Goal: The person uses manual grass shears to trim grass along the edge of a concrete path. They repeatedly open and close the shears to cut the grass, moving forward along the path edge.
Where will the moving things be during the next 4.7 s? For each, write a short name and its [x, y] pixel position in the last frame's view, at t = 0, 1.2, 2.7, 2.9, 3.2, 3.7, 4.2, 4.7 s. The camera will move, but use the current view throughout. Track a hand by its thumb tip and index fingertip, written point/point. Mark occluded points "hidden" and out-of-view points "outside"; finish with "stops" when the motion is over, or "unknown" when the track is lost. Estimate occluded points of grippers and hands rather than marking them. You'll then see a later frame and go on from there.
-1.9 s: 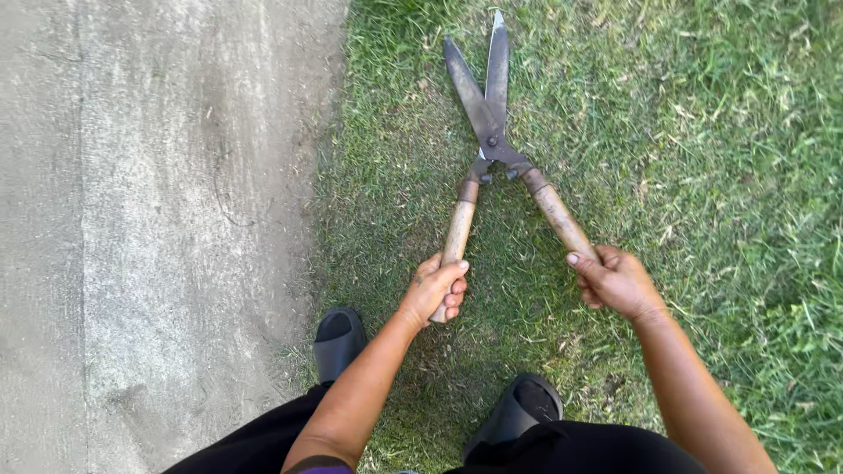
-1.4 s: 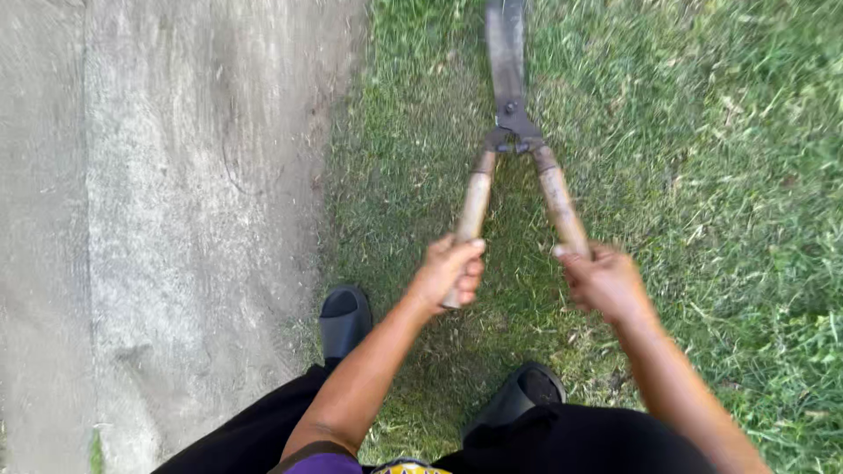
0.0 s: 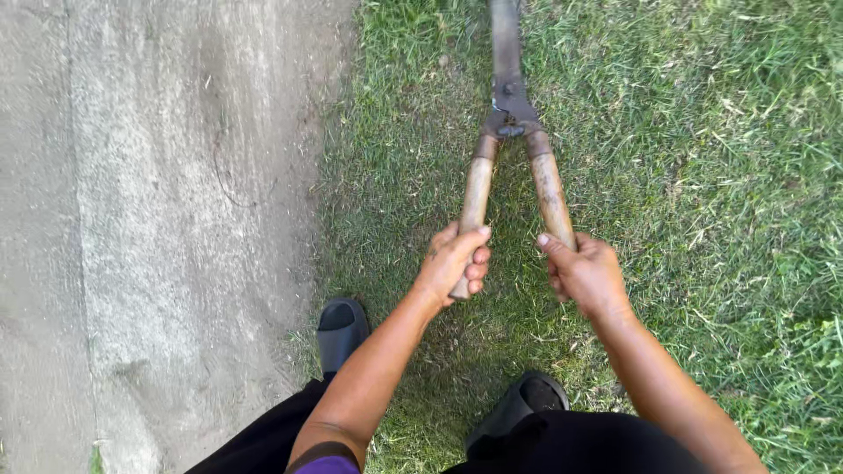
wooden-handled grass shears: [510, 99] [539, 66] [495, 66] [504, 103] [512, 62] [502, 83] [749, 154] [348, 163]
left hand: [479, 227]/[475, 227] [526, 203]/[515, 208] [491, 194]/[481, 205] [490, 234]/[481, 240] [483, 186]/[476, 194] [508, 213]/[498, 217] [623, 257]/[602, 238] [262, 275]/[262, 274]
right hand: [544, 234]/[549, 244] [562, 214]/[567, 233] [535, 204]/[548, 222] [541, 241]/[550, 255] [577, 188]/[585, 206] [548, 215]/[554, 223] [587, 269]/[586, 282] [414, 295]/[427, 295]

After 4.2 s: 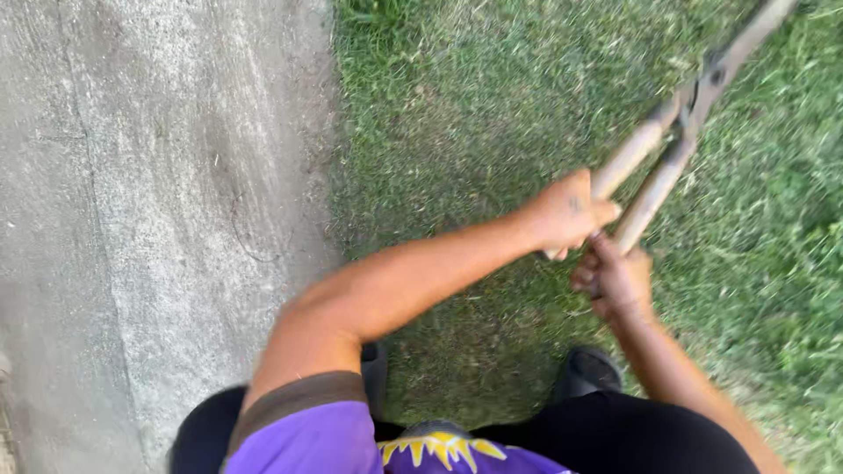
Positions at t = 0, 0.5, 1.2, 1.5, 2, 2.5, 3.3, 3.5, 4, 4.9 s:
wooden-handled grass shears: [705, 90] [359, 191] [337, 190] [319, 162] [307, 171] [303, 165] [298, 124] [319, 125] [322, 119] [358, 158]
left hand: [624, 206]/[601, 196] [302, 310]/[302, 310] [311, 290]/[312, 289] [291, 255]/[290, 259] [273, 259]/[275, 266] [271, 250]/[276, 255] [271, 197]/[274, 209] [313, 196]/[317, 208] [307, 197]/[316, 206] [323, 258]/[327, 256]
right hand: [597, 231]/[599, 244] [445, 295]/[456, 296] [361, 295]/[361, 316] [366, 262]/[371, 288] [359, 263]/[361, 290] [360, 254]/[361, 285] [357, 214]/[357, 243] [359, 211]/[356, 241] [374, 213]/[378, 243] [382, 263]/[380, 287]

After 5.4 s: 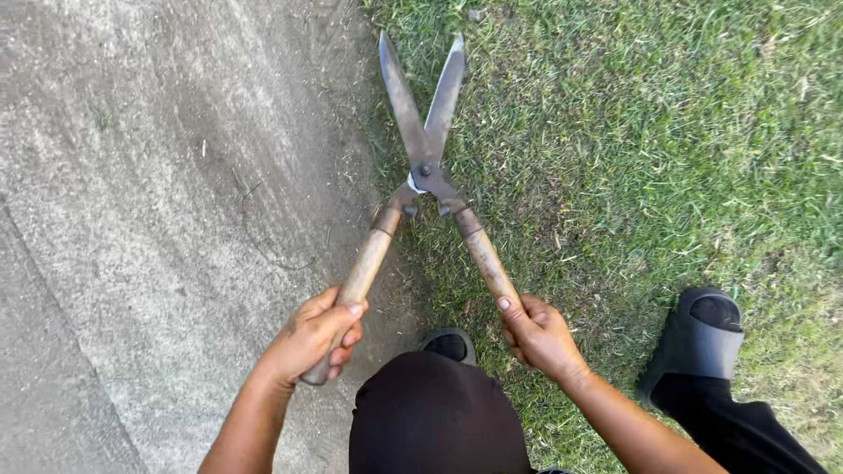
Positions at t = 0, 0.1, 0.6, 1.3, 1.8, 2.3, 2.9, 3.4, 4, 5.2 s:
wooden-handled grass shears: [425, 175] [430, 173] [456, 142] [450, 144] [468, 152] [451, 148] [467, 126] [448, 142] [466, 123] [486, 126]
left hand: [361, 307]/[364, 308] [361, 295]/[357, 301] [399, 257]/[403, 259] [437, 275]/[433, 275] [411, 283]/[410, 280] [397, 279]/[392, 284] [415, 255]/[414, 259] [404, 260]/[403, 264] [425, 249]/[427, 253] [427, 263]/[424, 265]
right hand: [503, 300]/[504, 321] [499, 296]/[501, 316] [539, 250]/[540, 273] [528, 256]/[530, 278] [540, 275]/[540, 294] [526, 266]/[526, 287] [534, 253]/[531, 277] [522, 257]/[518, 285] [527, 244]/[527, 275] [538, 265]/[535, 289]

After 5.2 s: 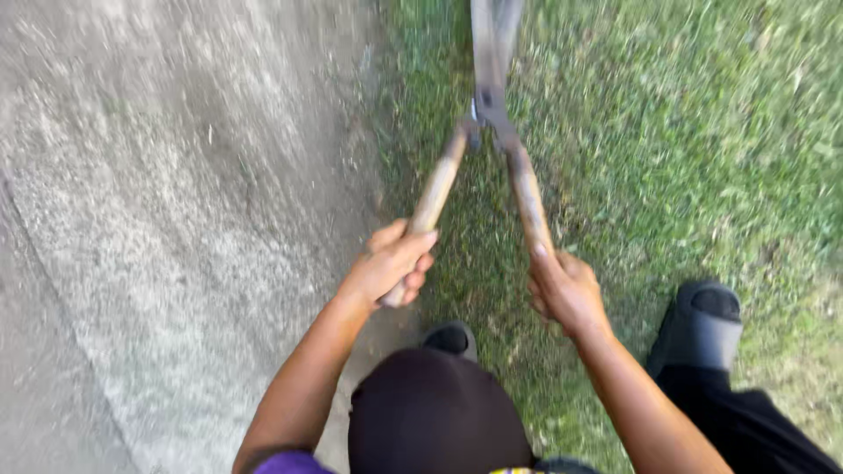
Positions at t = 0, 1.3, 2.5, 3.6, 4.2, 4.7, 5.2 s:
wooden-handled grass shears: [490, 105] [486, 59] outside outside outside outside outside
left hand: [431, 239]/[428, 243] [456, 194]/[449, 198] [562, 126]/[548, 140] [670, 31]/[652, 52] [621, 60]/[608, 66] [654, 33]/[639, 52] [671, 8]/[652, 34]
right hand: [540, 245]/[536, 269] [528, 193]/[528, 216] [670, 92]/[681, 99] [712, 10]/[705, 31] outside/[731, 10] [726, 13]/[718, 23] [693, 26]/[695, 34]

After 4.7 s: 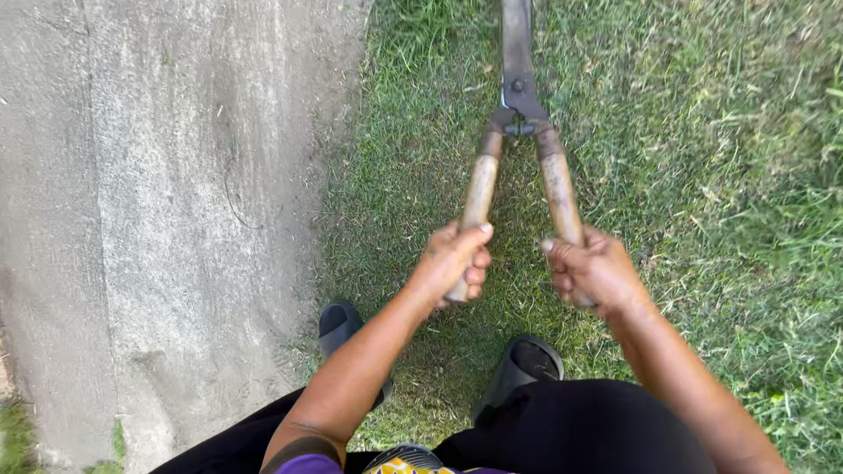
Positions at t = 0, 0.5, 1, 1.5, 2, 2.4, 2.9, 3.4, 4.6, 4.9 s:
wooden-handled grass shears: [519, 95] [524, 80] [561, 91] [552, 72] [538, 100] [517, 67] [533, 63] [587, 82] [560, 62] [578, 58]
left hand: [483, 228]/[478, 232] [503, 216]/[494, 225] [522, 217]/[516, 223] [488, 194]/[485, 203] [493, 234]/[491, 239] [505, 205]/[495, 213] [504, 189]/[495, 199] [499, 221]/[493, 226] [488, 182]/[484, 192] [532, 192]/[524, 200]
right hand: [550, 241]/[555, 242] [539, 233]/[548, 238] [589, 236]/[592, 231] [613, 210]/[613, 211] [568, 251]/[571, 250] [558, 215]/[559, 213] [571, 208]/[571, 208] [606, 247]/[607, 242] [623, 196]/[617, 197] [571, 220]/[577, 222]

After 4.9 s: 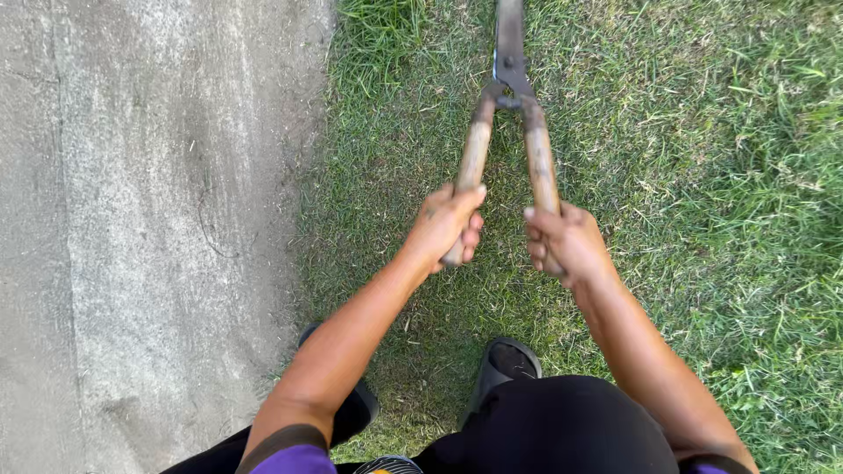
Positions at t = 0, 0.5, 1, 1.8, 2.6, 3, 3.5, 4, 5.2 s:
wooden-handled grass shears: [510, 70] [539, 31] [561, 57] [548, 56] [572, 36] [617, 3] [590, 1] [489, 147] [446, 124]
left hand: [484, 192]/[480, 201] [508, 156]/[501, 171] [513, 178]/[510, 189] [509, 173]/[499, 189] [526, 166]/[517, 180] [559, 120]/[552, 138] [538, 124]/[531, 139] [461, 280]/[458, 273] [454, 243]/[452, 253]
right hand: [525, 216]/[531, 217] [551, 177]/[556, 183] [580, 203]/[583, 203] [562, 202]/[565, 204] [566, 193]/[571, 196] [614, 163]/[613, 164] [619, 150]/[620, 149] [547, 286]/[553, 278] [501, 252]/[511, 252]

